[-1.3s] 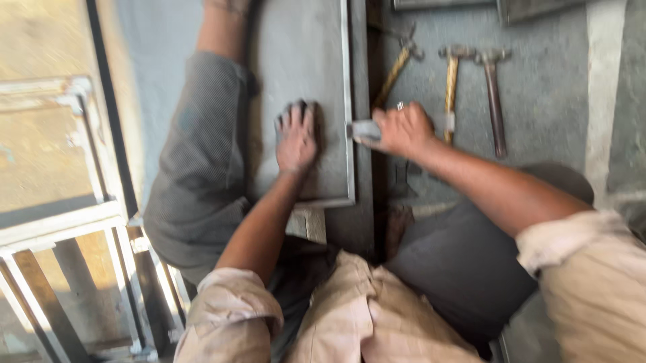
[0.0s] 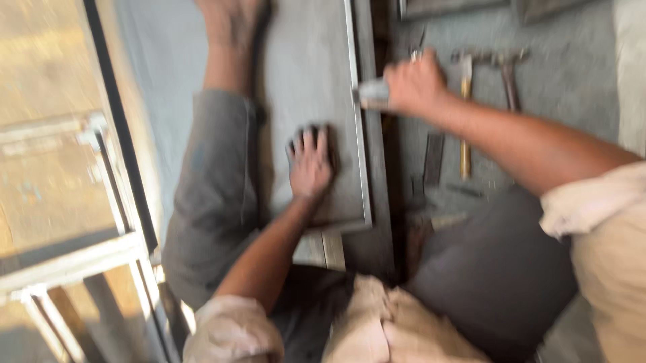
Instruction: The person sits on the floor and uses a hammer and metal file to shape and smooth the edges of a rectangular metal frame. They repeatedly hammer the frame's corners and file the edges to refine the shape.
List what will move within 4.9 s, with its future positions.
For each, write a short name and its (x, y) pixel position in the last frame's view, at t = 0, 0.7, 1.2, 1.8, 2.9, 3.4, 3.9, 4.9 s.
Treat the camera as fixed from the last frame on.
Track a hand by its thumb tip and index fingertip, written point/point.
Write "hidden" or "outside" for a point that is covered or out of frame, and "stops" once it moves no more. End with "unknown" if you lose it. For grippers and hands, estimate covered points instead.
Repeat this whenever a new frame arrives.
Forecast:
flat grey metal file: (396, 91) (406, 49) (404, 31) (413, 17) outside outside outside hidden
left hand: (321, 156)/(321, 129) (326, 145)/(324, 119) (331, 163)/(326, 138) (338, 170)/(332, 144) (334, 163)/(328, 141) (335, 160)/(329, 140) (335, 159)/(330, 138) (329, 176)/(325, 157)
right hand: (369, 102)/(405, 80) (367, 71)/(405, 47) (364, 64)/(400, 40) (367, 43)/(401, 16) outside outside outside (394, 88)/(417, 47)

